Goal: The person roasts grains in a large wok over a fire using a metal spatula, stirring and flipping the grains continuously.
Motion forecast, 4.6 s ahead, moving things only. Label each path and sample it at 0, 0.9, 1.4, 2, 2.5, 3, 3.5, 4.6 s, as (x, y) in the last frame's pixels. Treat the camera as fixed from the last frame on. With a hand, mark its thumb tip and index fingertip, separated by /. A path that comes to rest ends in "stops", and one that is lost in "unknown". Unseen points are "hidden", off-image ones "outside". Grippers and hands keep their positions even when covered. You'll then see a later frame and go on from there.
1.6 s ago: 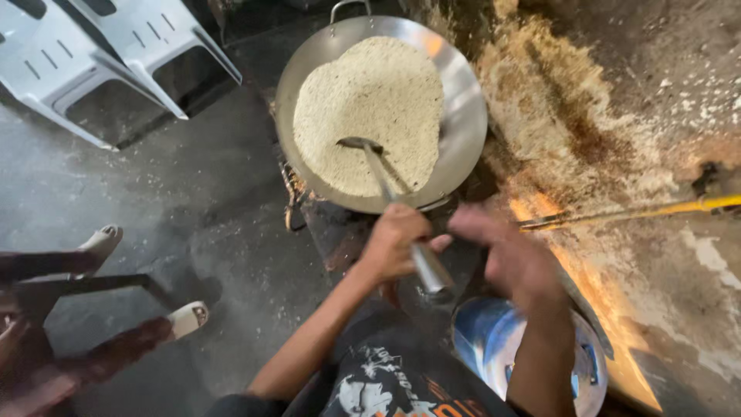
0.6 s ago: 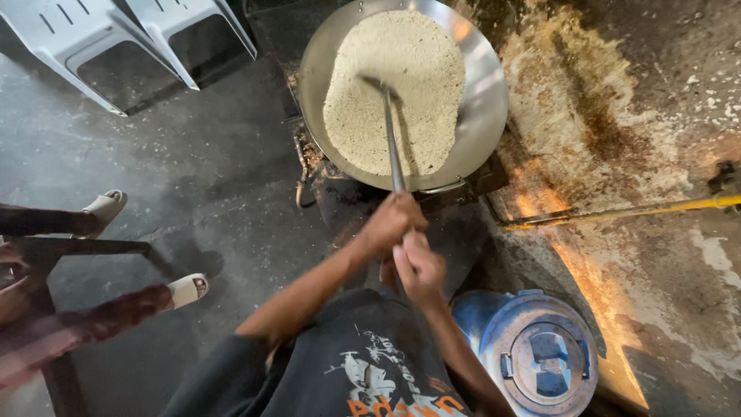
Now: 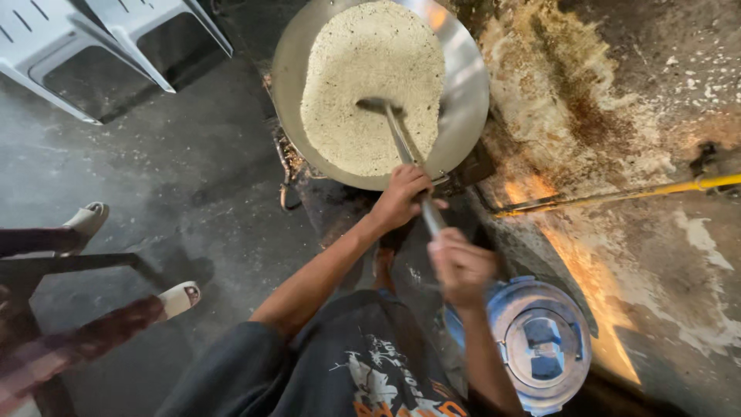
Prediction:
long-handled metal spatula: (413, 176) (476, 114) (421, 191) (393, 233) (394, 215) (400, 158) (369, 227) (473, 106)
left hand: (442, 209)/(430, 193) (488, 132)/(484, 125) (448, 221)/(446, 216) (438, 296)/(430, 290) (424, 282)/(424, 275) (418, 214)/(415, 207) (394, 286)/(389, 280) (487, 134)/(486, 126)
right hand: (438, 244)/(438, 260) (559, 138)/(563, 153) (503, 288)/(513, 312) (416, 336)/(428, 342) (399, 315)/(410, 326) (395, 236)/(409, 248) (386, 324)/(392, 332) (549, 136)/(559, 152)

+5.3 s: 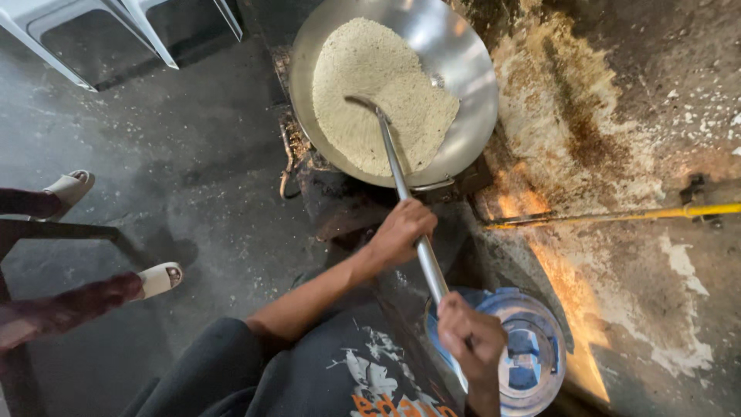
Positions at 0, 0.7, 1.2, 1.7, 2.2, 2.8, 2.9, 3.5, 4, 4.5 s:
long-handled metal spatula: (409, 206) (384, 211) (402, 223) (407, 158) (390, 194) (348, 155) (341, 150) (348, 117) (346, 127) (351, 120)
left hand: (426, 237)/(426, 230) (414, 261)/(404, 257) (437, 284)/(418, 276) (428, 207)/(418, 202) (421, 250)/(404, 250) (366, 157)/(358, 167) (346, 151)/(341, 167) (341, 144)/(340, 167) (337, 149)/(334, 171) (338, 141)/(336, 162)
right hand: (445, 331)/(459, 345) (383, 296)/(396, 313) (411, 334)/(417, 346) (390, 237)/(405, 250) (403, 333)/(434, 339) (462, 154)/(464, 148) (442, 112)/(444, 108) (340, 69)/(341, 63) (411, 83)/(413, 90) (404, 104)/(404, 105)

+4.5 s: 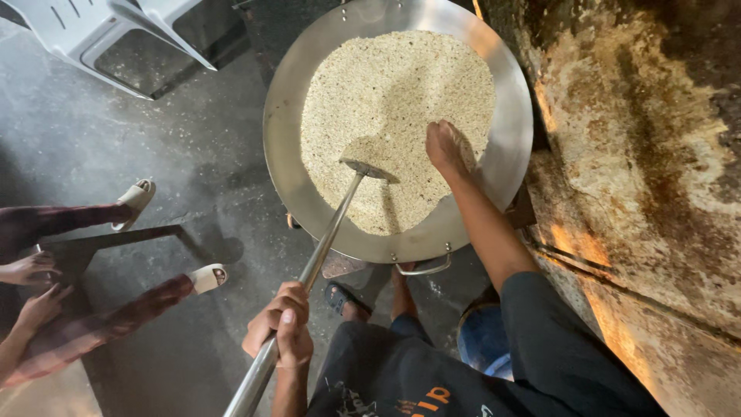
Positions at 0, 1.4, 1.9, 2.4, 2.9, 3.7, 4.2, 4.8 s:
long-handled metal spatula: (315, 264) (413, 369) (368, 344) (386, 332) (400, 298) outside (402, 403) (610, 296)
left hand: (288, 312)/(289, 332) outside/(442, 405) (392, 394)/(395, 390) (414, 403)/(408, 395) (418, 350)/(411, 345) outside outside/(435, 415) (612, 279)/(611, 269)
right hand: (434, 135)/(435, 136) outside outside/(388, 414) outside/(416, 402) (396, 386)/(417, 353) outside outside outside

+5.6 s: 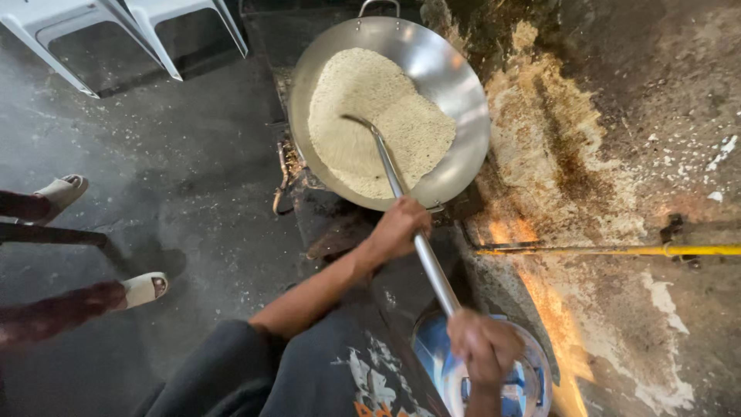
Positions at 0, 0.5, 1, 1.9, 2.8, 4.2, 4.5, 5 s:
long-handled metal spatula: (406, 211) (383, 259) (370, 222) (380, 202) (369, 219) (349, 153) (348, 154) (346, 160)
left hand: (422, 235)/(422, 231) (412, 344)/(418, 336) (387, 286)/(380, 279) (377, 271)/(374, 264) (362, 281)/(362, 272) (329, 179)/(329, 199) (318, 200)/(322, 213) (321, 182)/(320, 203)
right hand: (474, 330)/(468, 352) (382, 362)/(393, 377) (338, 301)/(348, 316) (337, 277)/(348, 287) (313, 301)/(326, 305) (392, 113)/(395, 114) (360, 99)/(361, 91) (390, 100)/(394, 108)

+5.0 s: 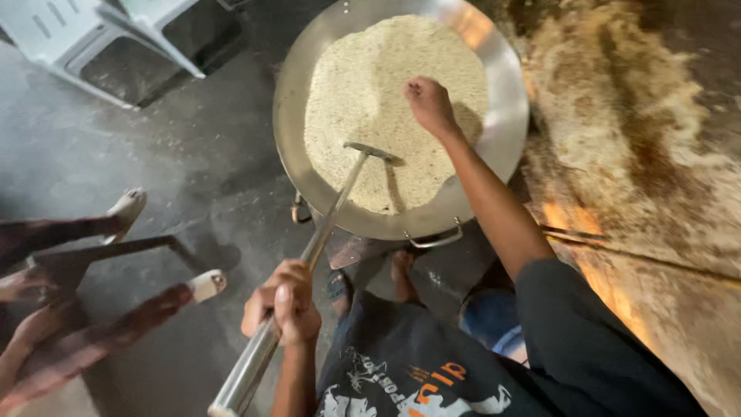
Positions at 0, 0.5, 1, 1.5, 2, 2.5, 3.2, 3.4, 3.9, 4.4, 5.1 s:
long-handled metal spatula: (318, 241) (308, 326) (311, 326) (319, 292) (318, 301) (321, 297) (322, 294) (325, 293) (316, 323) (399, 307) (374, 264)
left hand: (283, 287)/(291, 301) (299, 346)/(301, 359) (305, 357)/(307, 372) (303, 335)/(306, 348) (306, 333)/(310, 351) (304, 333)/(310, 349) (305, 332)/(311, 347) (308, 330)/(312, 347) (310, 346)/(310, 359) (453, 372)/(431, 369) (405, 325)/(401, 323)
right hand: (406, 88)/(413, 97) (654, 216)/(681, 206) (443, 186)/(440, 174) (409, 197)/(410, 199) (415, 193)/(416, 194) (432, 171)/(429, 155) (412, 199)/(416, 196) (415, 193)/(424, 191) (630, 329)/(649, 337) outside (375, 374)/(379, 374)

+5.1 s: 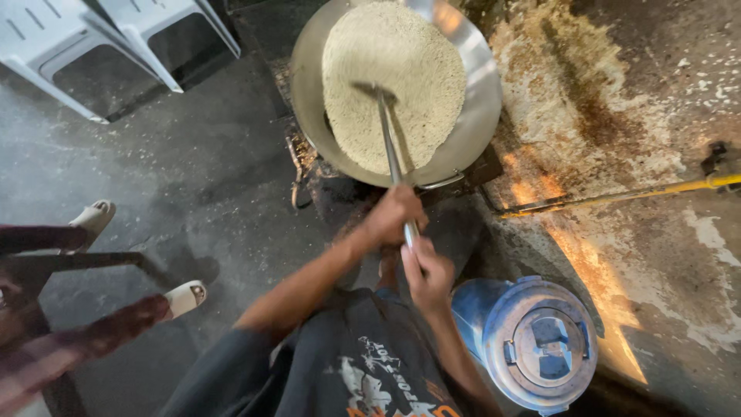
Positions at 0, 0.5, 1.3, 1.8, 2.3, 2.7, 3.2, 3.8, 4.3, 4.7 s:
long-handled metal spatula: (394, 168) (422, 147) (528, 96) (449, 142) (448, 233) (415, 161) (385, 181) (434, 195) (439, 190) (449, 133)
left hand: (418, 231)/(416, 226) (439, 205)/(437, 202) (525, 125)/(537, 119) (465, 164)/(466, 162) (494, 321)/(492, 299) (441, 219)/(430, 216) (404, 241)/(399, 234) (463, 261)/(453, 259) (469, 253)/(454, 252) (468, 181)/(455, 168)
right hand: (406, 249)/(409, 253) (416, 235)/(420, 244) (610, 121)/(601, 149) (536, 202)/(537, 235) (476, 345)/(493, 365) (404, 244)/(421, 256) (382, 267)/(391, 278) (424, 290)/(441, 306) (437, 295)/(461, 314) (431, 215)/(445, 229)

